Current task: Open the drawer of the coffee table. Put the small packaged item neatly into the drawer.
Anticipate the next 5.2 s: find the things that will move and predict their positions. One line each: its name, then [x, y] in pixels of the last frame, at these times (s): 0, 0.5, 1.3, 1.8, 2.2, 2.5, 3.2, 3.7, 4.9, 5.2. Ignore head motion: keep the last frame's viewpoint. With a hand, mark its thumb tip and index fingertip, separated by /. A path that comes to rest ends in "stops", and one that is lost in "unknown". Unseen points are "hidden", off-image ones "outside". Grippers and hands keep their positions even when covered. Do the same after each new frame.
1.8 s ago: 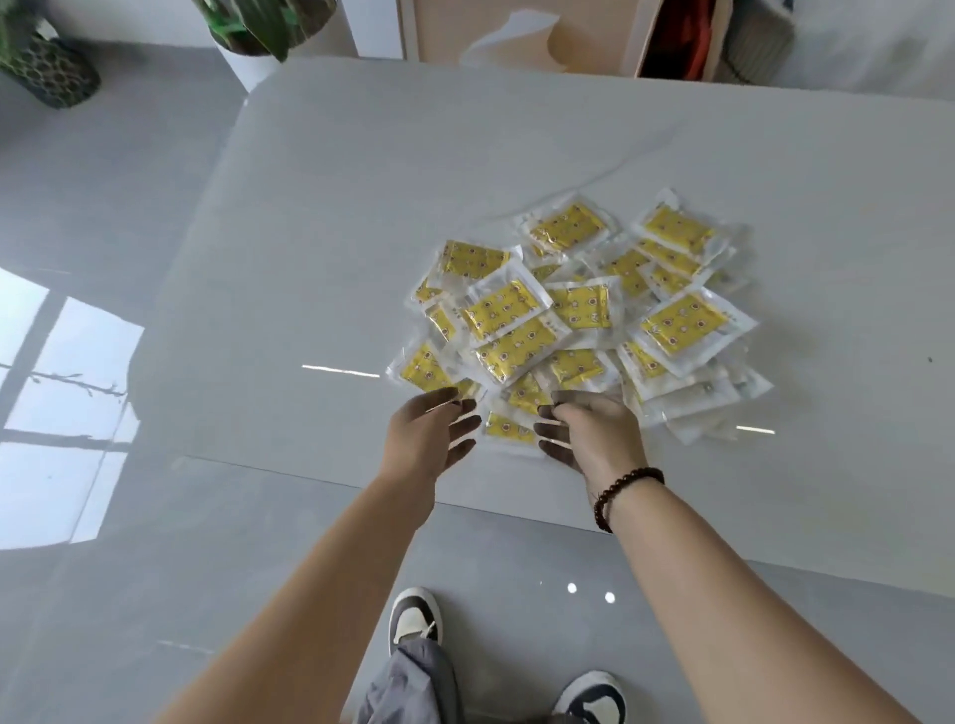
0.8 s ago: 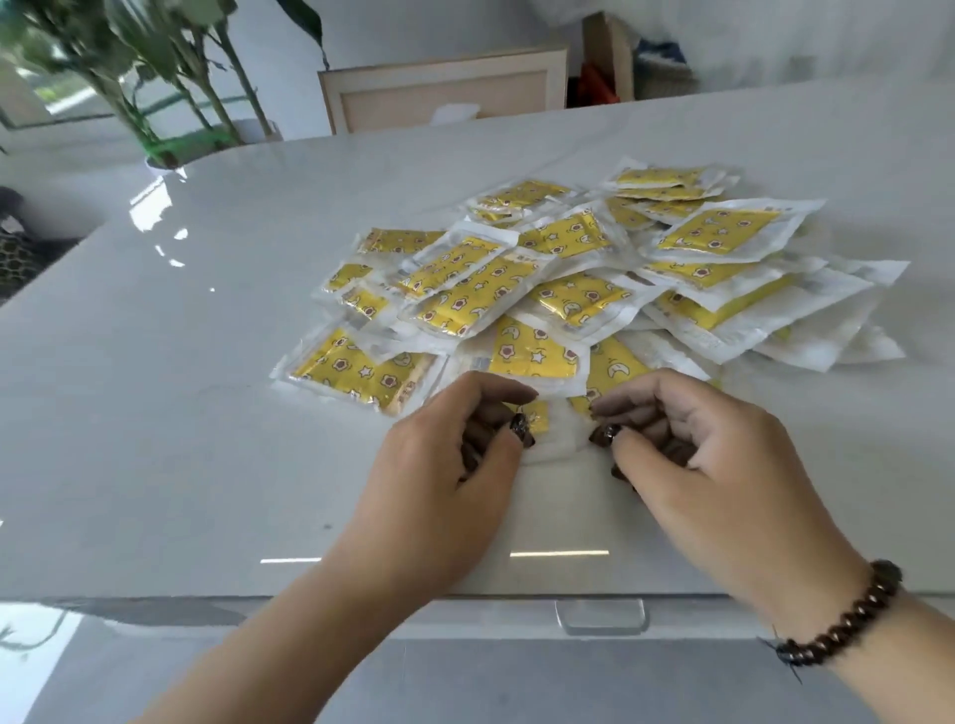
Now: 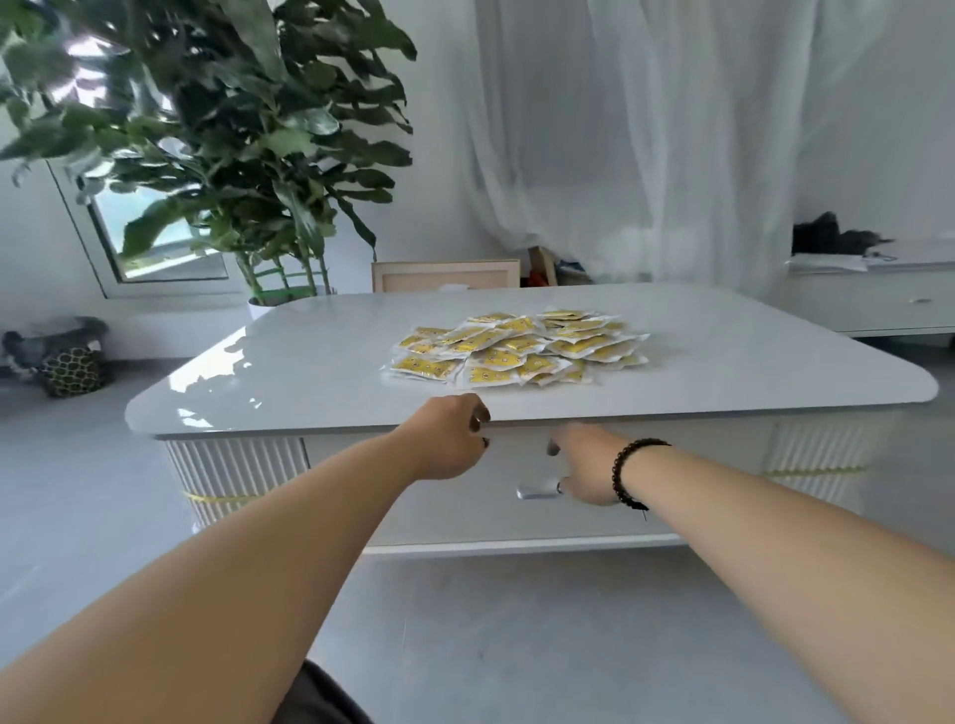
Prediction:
white drawer with metal handle: [537, 484] [537, 484] [543, 522] [563, 566] [572, 595] [532, 444] stops
small stack of yellow packets: hidden hidden hidden hidden hidden hidden [491, 375] [480, 372] [511, 317] [472, 342]
yellow packets in clear wrappers: hidden hidden hidden hidden hidden hidden [493, 355] hidden [461, 346] [442, 335]
left hand: [483, 436]/[486, 419] [489, 467]/[478, 426] [438, 488]/[433, 451] [408, 511]/[428, 511] [433, 551]/[429, 547] [457, 468]/[453, 452] [469, 386]/[460, 364] [454, 353]/[456, 374] [441, 343]/[448, 336] [450, 328]/[453, 332]
right hand: [551, 479]/[548, 445] [540, 500]/[538, 467] [497, 481]/[489, 452] [522, 521]/[516, 514] [517, 564]/[519, 540] [511, 479]/[520, 484] [518, 379]/[512, 362] [502, 373]/[496, 376] [531, 327]/[521, 322] [480, 355]/[472, 350]

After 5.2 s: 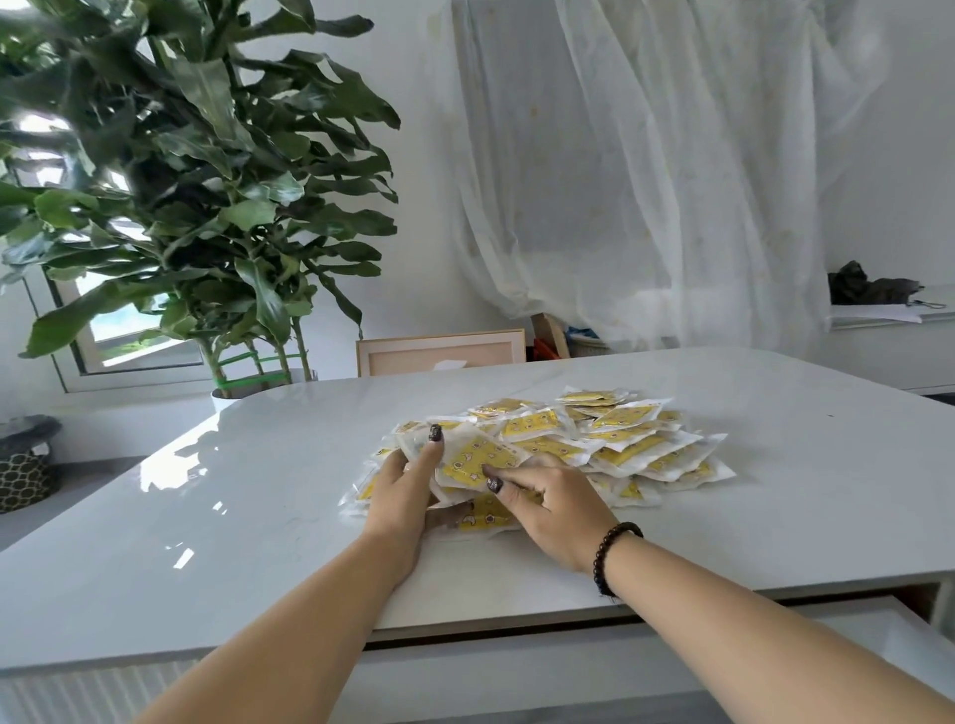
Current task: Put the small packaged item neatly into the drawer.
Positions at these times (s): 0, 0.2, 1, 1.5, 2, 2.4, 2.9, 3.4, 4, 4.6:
small stack of yellow packets: [477, 463] [480, 472] [425, 450] [407, 455] [436, 462] [456, 464] [459, 461] [495, 468] [516, 493] [547, 519]
yellow packets in clear wrappers: [433, 452] [438, 454] hidden hidden hidden hidden [429, 453] [454, 453] [462, 469] [457, 523]
left hand: [443, 443]/[448, 446] [468, 484]/[458, 460] [420, 460]/[415, 448] [395, 458]/[372, 465] [416, 470]/[422, 440] [446, 456]/[450, 481] [437, 468]/[447, 467] [432, 460]/[446, 477] [445, 470]/[452, 504] [430, 520]/[489, 558]
right hand: [490, 486]/[478, 474] [508, 476]/[496, 475] [547, 460]/[564, 448] [475, 518]/[489, 489] [566, 438]/[559, 432] [483, 494]/[474, 494] [552, 448]/[551, 468] [535, 443]/[524, 457] [521, 483]/[554, 440] [578, 508]/[649, 528]

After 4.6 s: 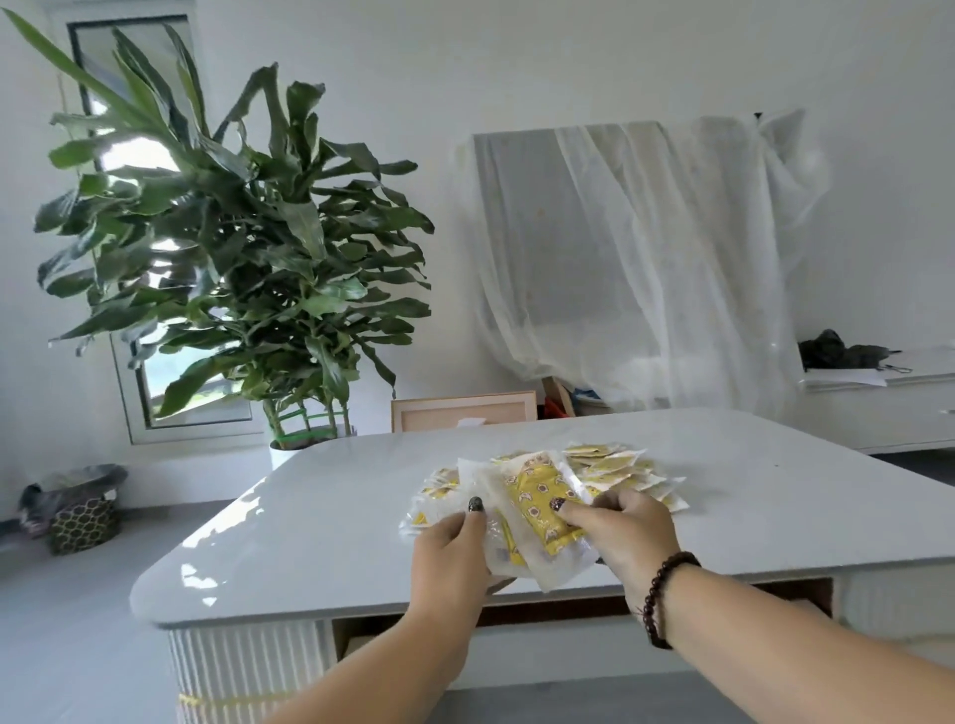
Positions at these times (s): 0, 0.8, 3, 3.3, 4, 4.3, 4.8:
small stack of yellow packets: [540, 511] [516, 624] hidden outside outside stops
yellow packets in clear wrappers: [492, 515] [452, 604] [313, 614] [325, 622] [414, 646] [420, 664] [410, 698]
left hand: [479, 510]/[510, 531] [483, 643]/[500, 622] [314, 612]/[332, 584] [318, 621]/[334, 585] [397, 637]/[398, 588] [403, 656]/[402, 617] [396, 687]/[406, 644]
right hand: [557, 506]/[591, 514] [516, 611]/[534, 601] unknown

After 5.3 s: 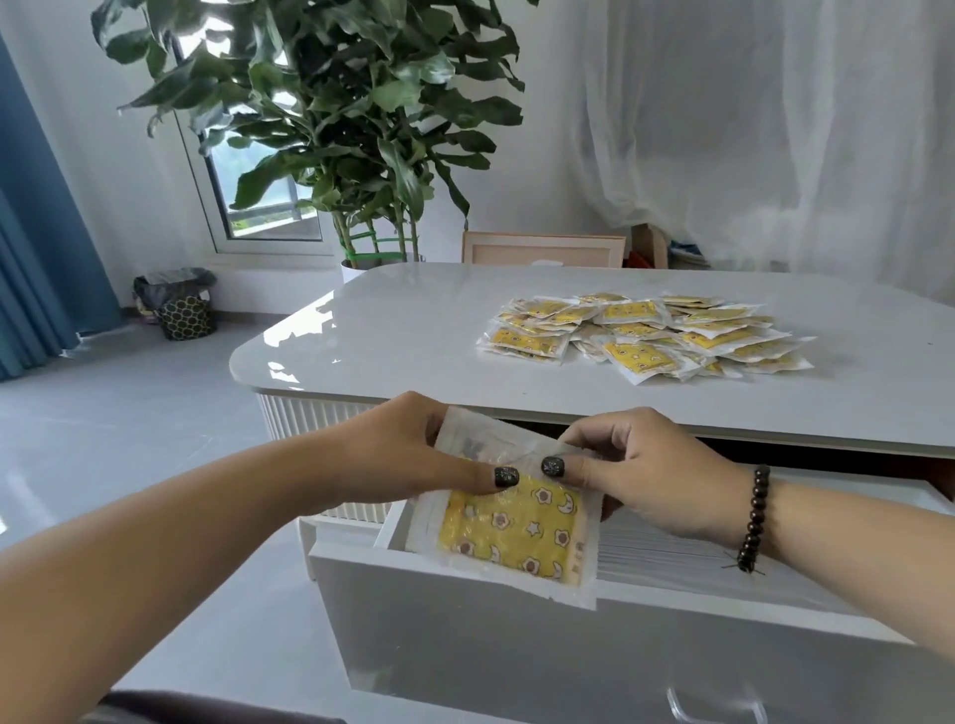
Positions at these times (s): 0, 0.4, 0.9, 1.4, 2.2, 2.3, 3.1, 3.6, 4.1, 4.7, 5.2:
yellow packets in clear wrappers: [510, 517] [506, 420] [502, 468] [507, 522] [498, 535] [497, 535] [498, 517] stops
bunch of yellow patterned packets: hidden hidden hidden hidden hidden hidden [558, 307] [558, 307] [568, 310] [617, 360] [609, 376]
left hand: [502, 483]/[502, 470] [474, 397]/[468, 408] [474, 462]/[477, 476] [443, 516]/[451, 497] [464, 503]/[477, 491] [459, 501]/[473, 490] [495, 412]/[516, 403] [584, 334]/[578, 305] [569, 323]/[574, 320] [592, 356]/[585, 359] [580, 374]/[569, 354]
right hand: [540, 464]/[540, 477] [550, 401]/[532, 418] [516, 453]/[516, 456] [508, 509]/[523, 507] [507, 577]/[494, 513] [503, 568]/[492, 513] [554, 465]/[549, 454] [627, 353]/[667, 330] [635, 355]/[651, 348] [661, 324]/[660, 332] [628, 338]/[632, 353]

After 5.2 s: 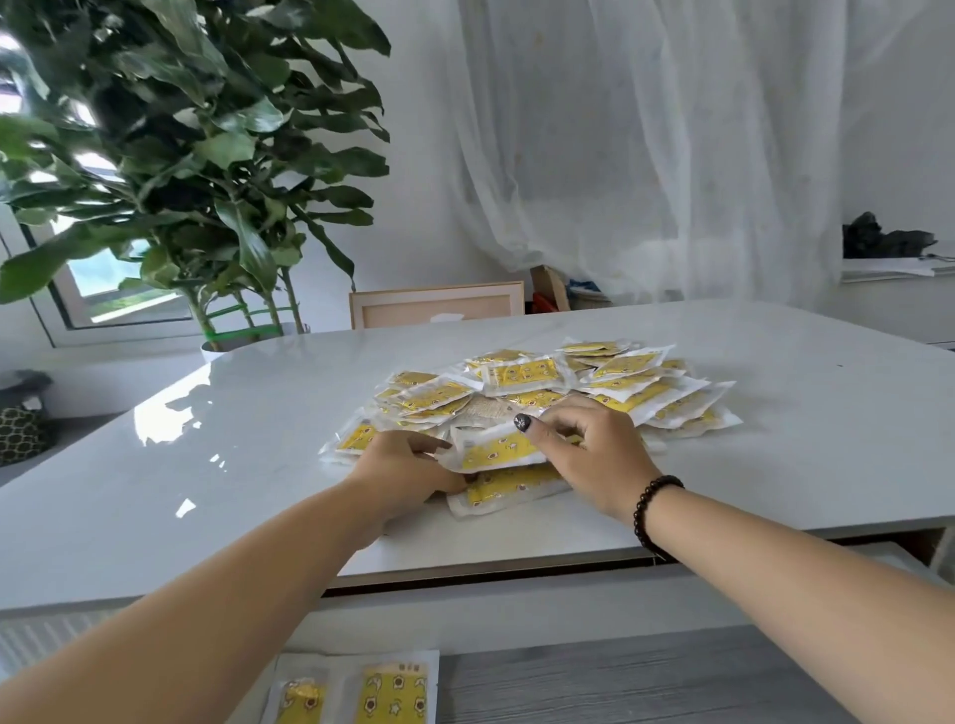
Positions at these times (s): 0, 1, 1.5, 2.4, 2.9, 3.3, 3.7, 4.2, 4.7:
bunch of yellow patterned packets: [504, 481] [459, 434] [425, 431] [439, 482] [420, 559] outside outside outside outside
pair of yellow patterned packets: hidden [553, 442] [533, 428] [590, 337] [636, 455] [710, 442] hidden outside [639, 592]
left hand: [468, 481]/[452, 451] [426, 437]/[411, 408] [395, 429]/[394, 412] [481, 462]/[424, 442] [457, 496]/[448, 494] [408, 691]/[448, 680] outside/[448, 714] [277, 586]/[293, 601] [255, 590]/[262, 602]
right hand: [521, 425]/[530, 443] [558, 404]/[568, 389] [534, 433]/[541, 416] [626, 344]/[612, 337] [620, 445]/[624, 428] [731, 477]/[744, 445] unknown

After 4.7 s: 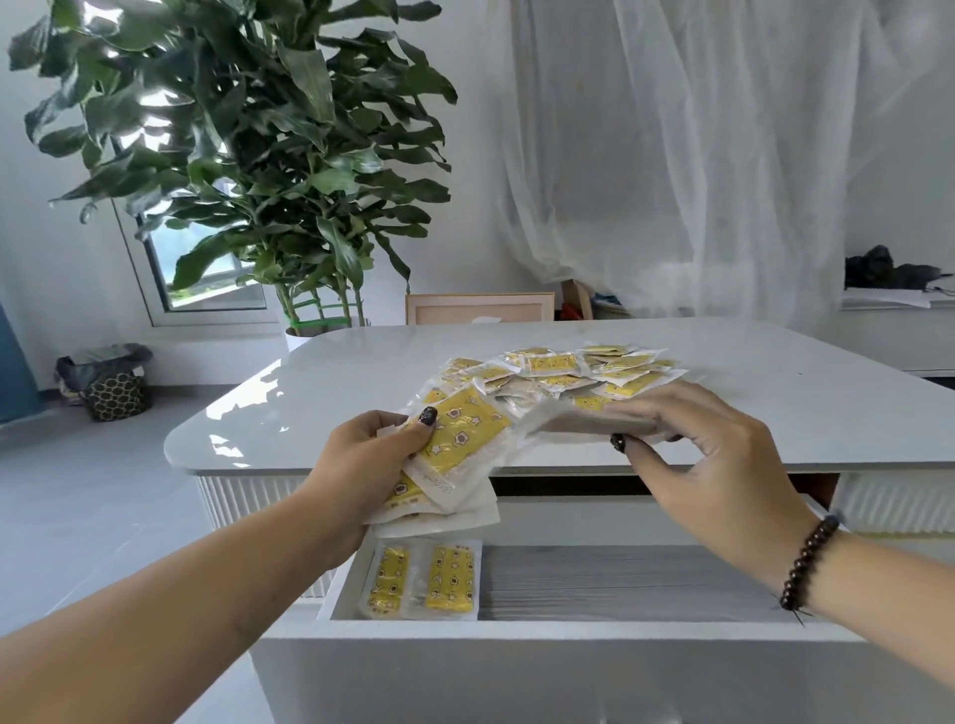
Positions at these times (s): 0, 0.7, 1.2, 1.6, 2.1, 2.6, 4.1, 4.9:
bunch of yellow patterned packets: [436, 475] [485, 503] [500, 510] [508, 515] [479, 516] [447, 547] [450, 562] [405, 552]
pair of yellow patterned packets: [589, 418] [557, 465] [540, 442] [565, 446] [562, 487] [534, 510] [482, 473] [502, 564]
left hand: [437, 420]/[433, 432] [499, 414]/[493, 425] [487, 425]/[507, 438] [495, 417]/[528, 419] [525, 463]/[536, 444] [512, 506]/[513, 457] [475, 506]/[467, 506] [401, 548]/[380, 496]
right hand: [623, 444]/[609, 410] [534, 498]/[525, 443] [534, 474]/[516, 402] [538, 479]/[551, 398] [568, 485]/[581, 399] [542, 506]/[567, 446] [475, 484]/[485, 472] [511, 550]/[523, 550]

